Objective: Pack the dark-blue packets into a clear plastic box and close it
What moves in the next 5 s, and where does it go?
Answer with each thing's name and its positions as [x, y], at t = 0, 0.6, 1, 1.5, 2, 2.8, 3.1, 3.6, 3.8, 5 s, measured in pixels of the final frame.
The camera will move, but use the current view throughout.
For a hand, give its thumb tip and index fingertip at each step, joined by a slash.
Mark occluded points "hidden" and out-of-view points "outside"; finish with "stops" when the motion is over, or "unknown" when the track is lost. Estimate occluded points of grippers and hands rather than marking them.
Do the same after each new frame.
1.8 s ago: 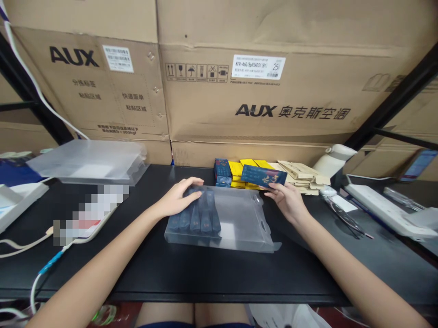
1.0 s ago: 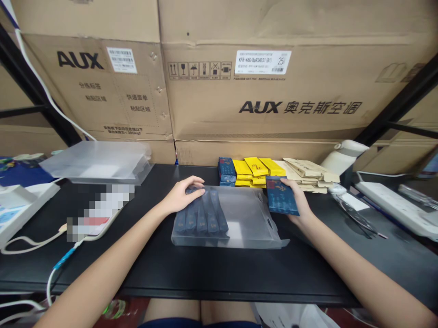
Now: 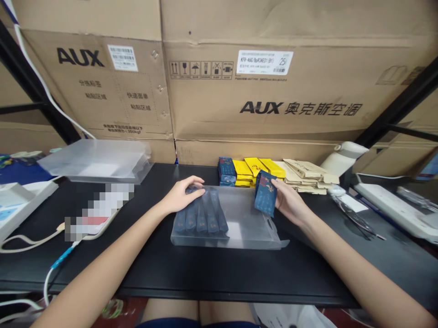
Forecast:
clear plastic box with end flap: [225, 218] [226, 218] [225, 217] [225, 218] [226, 219] [232, 222] [233, 220] [233, 220] [234, 223] [233, 225]
dark-blue packet: [266, 193] [264, 198] [287, 201] [301, 234] [277, 226] [252, 210] [246, 209] [240, 211] [237, 213] [234, 217]
left hand: [205, 191]/[205, 184] [204, 191]/[205, 184] [205, 191]/[204, 183] [205, 191]/[202, 181] [205, 191]/[203, 179] [213, 199]/[206, 183] [213, 199]/[206, 188] [214, 200]/[206, 189] stops
right hand: [269, 180]/[266, 180] [263, 184]/[261, 184] [276, 185]/[274, 187] [272, 214]/[269, 220] [285, 227]/[259, 204] [265, 228]/[241, 199] [247, 220]/[237, 200] [241, 220]/[253, 213] [241, 222]/[250, 215] [239, 238]/[234, 211]

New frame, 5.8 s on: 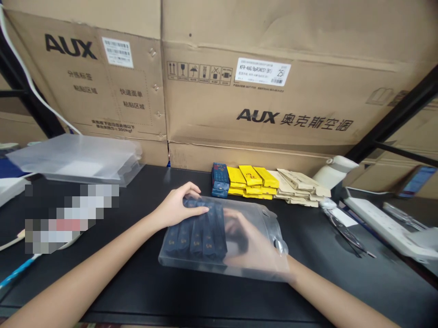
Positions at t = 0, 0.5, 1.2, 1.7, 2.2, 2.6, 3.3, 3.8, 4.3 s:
left hand: [207, 210]/[200, 195] [207, 210]/[201, 196] [209, 215]/[206, 199] [209, 215]/[207, 200] [201, 196]/[197, 190] [196, 193]/[194, 188] [198, 199]/[197, 193] stops
right hand: [225, 264]/[221, 213] [226, 260]/[223, 228] [226, 248]/[221, 222] [229, 239]/[226, 221] [248, 224]/[239, 218] [274, 214]/[281, 220] [282, 181]/[285, 184] [224, 183]/[224, 181] [223, 180]/[221, 174]

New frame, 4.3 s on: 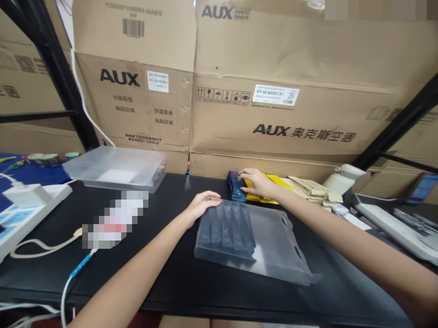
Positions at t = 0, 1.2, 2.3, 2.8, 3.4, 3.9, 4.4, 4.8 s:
clear plastic box with end flap: [249, 242] [237, 231] [231, 228] [226, 226] [231, 224] [235, 223] [249, 239] [256, 246]
dark-blue packet: [247, 231] [240, 225] [233, 223] [228, 220] [230, 218] [233, 216] [246, 232] [252, 238]
dark-blue packet: [237, 180] [307, 218] [294, 236] [288, 230] [265, 232] [264, 226] [266, 239] [259, 245]
left hand: [223, 203]/[221, 198] [219, 201]/[215, 195] [213, 199]/[209, 190] [210, 198]/[206, 188] [212, 196]/[207, 190] [213, 196]/[209, 191] [223, 204]/[222, 201] [227, 205]/[225, 205]
right hand: [241, 187]/[239, 182] [299, 196]/[299, 199] [300, 221]/[296, 220] [290, 217]/[297, 224] [282, 229]/[278, 228] [279, 221]/[273, 219] [275, 226]/[273, 229] [259, 237]/[257, 230]

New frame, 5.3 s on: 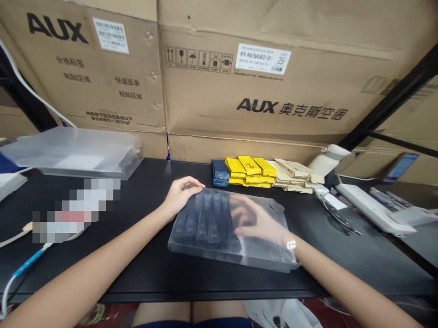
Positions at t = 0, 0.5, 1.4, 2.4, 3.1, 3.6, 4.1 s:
clear plastic box with end flap: [232, 229] [232, 227] [231, 238] [235, 243] [238, 243] [239, 245] [234, 235]
dark-blue packet: [225, 220] [226, 218] [221, 227] [221, 232] hidden hidden hidden
dark-blue packet: [233, 225] [236, 224] [230, 232] [233, 238] [233, 235] [230, 238] [232, 229]
left hand: [204, 187]/[202, 187] [204, 187]/[202, 186] [203, 187]/[204, 186] [205, 190]/[207, 189] [205, 187]/[209, 191] [206, 188]/[207, 195] [203, 184]/[204, 189]
right hand: [234, 232]/[228, 196] [233, 220]/[228, 201] [235, 246]/[226, 205] [236, 249]/[210, 196] [224, 240]/[207, 195] [223, 205]/[214, 198] [238, 197]/[223, 196]

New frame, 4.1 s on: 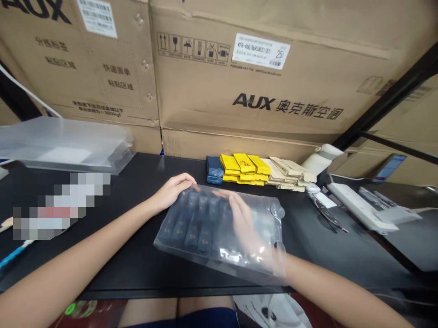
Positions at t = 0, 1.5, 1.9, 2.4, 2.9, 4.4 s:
clear plastic box with end flap: [224, 233] [207, 220] [208, 214] [200, 222] [201, 222] [198, 220]
dark-blue packet: [223, 228] [214, 217] [218, 212] [208, 217] stops
dark-blue packet: [214, 163] [214, 163] [214, 163] [214, 163] [214, 162] [242, 206]
left hand: [196, 182]/[196, 187] [185, 178]/[184, 185] stops
right hand: [230, 196]/[216, 195] [232, 224]/[216, 211] [241, 193]/[240, 200] [232, 174]/[228, 170] [216, 170]/[212, 163] [242, 191]/[239, 190]

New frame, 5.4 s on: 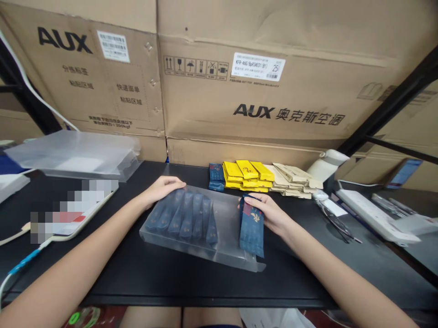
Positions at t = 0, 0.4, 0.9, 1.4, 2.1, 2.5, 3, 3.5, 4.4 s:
clear plastic box with end flap: [201, 227] [203, 226] [203, 227] [202, 226] [203, 225] [202, 224] [204, 225] [202, 219] [202, 214]
dark-blue packet: [198, 219] [199, 217] [200, 218] [199, 216] [200, 215] [200, 215] [201, 216] [202, 214] [204, 208]
dark-blue packet: [211, 223] [212, 221] [213, 221] [212, 220] [212, 219] [210, 215] [212, 221] [215, 216] [214, 210]
dark-blue packet: [252, 227] [253, 217] [253, 219] [252, 222] [236, 216] [228, 218] [234, 216] [259, 209] [260, 207]
right hand: [243, 199]/[242, 203] [247, 191]/[246, 192] unknown

